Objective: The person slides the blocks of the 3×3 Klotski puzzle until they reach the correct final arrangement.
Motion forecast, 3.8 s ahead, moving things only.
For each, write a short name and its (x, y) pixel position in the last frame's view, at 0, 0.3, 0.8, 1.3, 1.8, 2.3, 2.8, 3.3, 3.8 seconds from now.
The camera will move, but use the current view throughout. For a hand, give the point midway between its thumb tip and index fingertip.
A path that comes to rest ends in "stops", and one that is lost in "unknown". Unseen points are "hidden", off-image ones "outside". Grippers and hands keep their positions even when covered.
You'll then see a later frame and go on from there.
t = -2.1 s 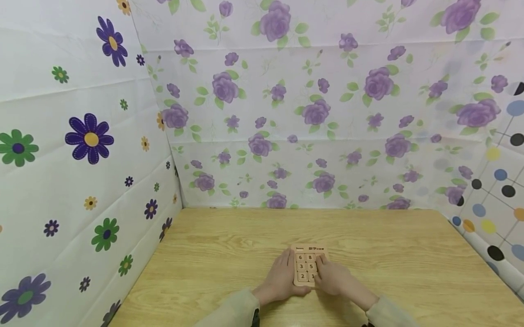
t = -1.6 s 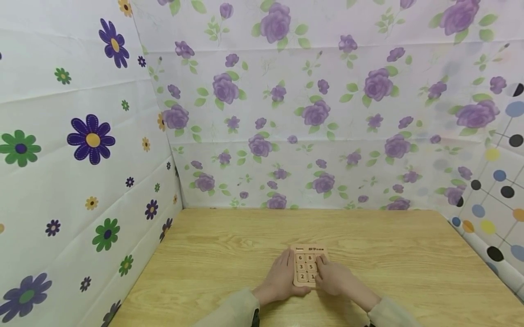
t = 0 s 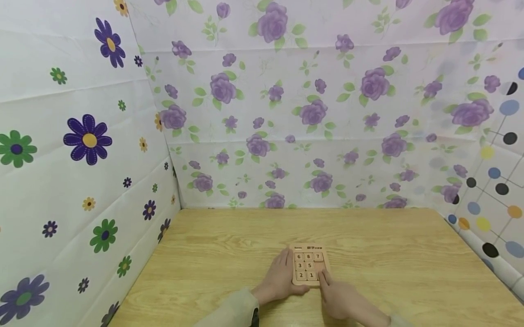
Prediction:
right hand: (316, 281) (316, 280) (315, 277) (315, 273) (314, 271) (314, 269) (312, 271) (308, 276) (305, 282)

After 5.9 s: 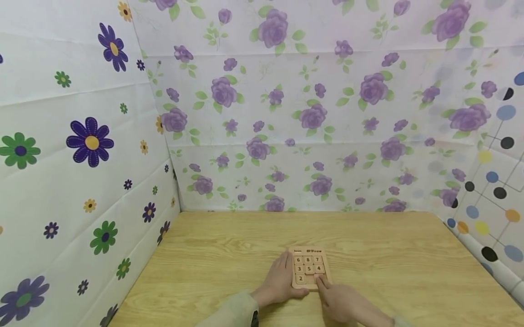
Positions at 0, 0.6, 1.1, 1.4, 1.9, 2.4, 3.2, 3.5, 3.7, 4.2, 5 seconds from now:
wooden number 2 tile: (300, 279) (300, 279) (300, 279) (300, 279) (301, 278) (302, 279) (306, 279) (307, 279) stops
right hand: (314, 288) (316, 287) (307, 286) (302, 286) (297, 284) (297, 285) (300, 285) (302, 285) (304, 285) stops

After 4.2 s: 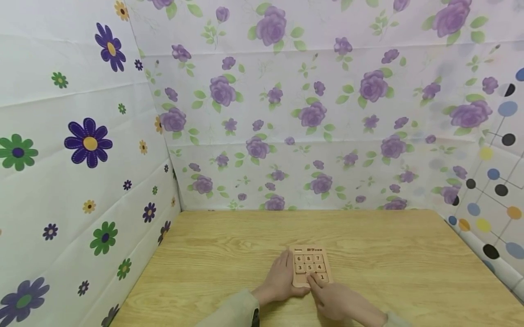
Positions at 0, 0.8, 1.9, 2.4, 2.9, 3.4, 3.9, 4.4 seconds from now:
right hand: (307, 284) (306, 283) (298, 277) (298, 279) (297, 279) (298, 281) (298, 283) (298, 285)

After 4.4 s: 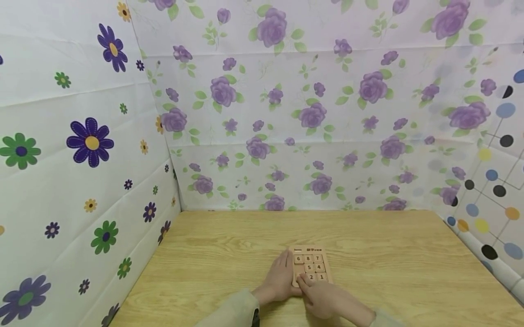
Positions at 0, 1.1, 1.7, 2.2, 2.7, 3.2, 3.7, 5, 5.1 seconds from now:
right hand: (297, 284) (297, 286) (296, 277) (295, 270) (295, 267) (294, 267) (294, 269) (295, 275) (295, 275)

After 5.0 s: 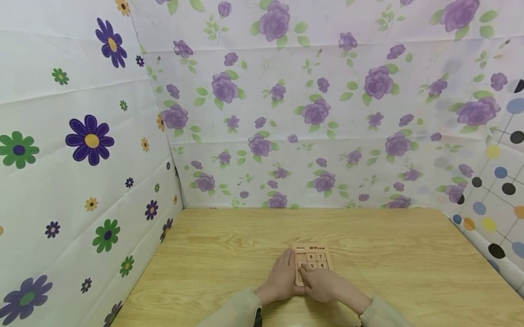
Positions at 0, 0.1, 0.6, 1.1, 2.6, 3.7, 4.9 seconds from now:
right hand: (297, 274) (297, 274) (297, 273) (297, 271) (304, 264) (298, 265) (310, 264)

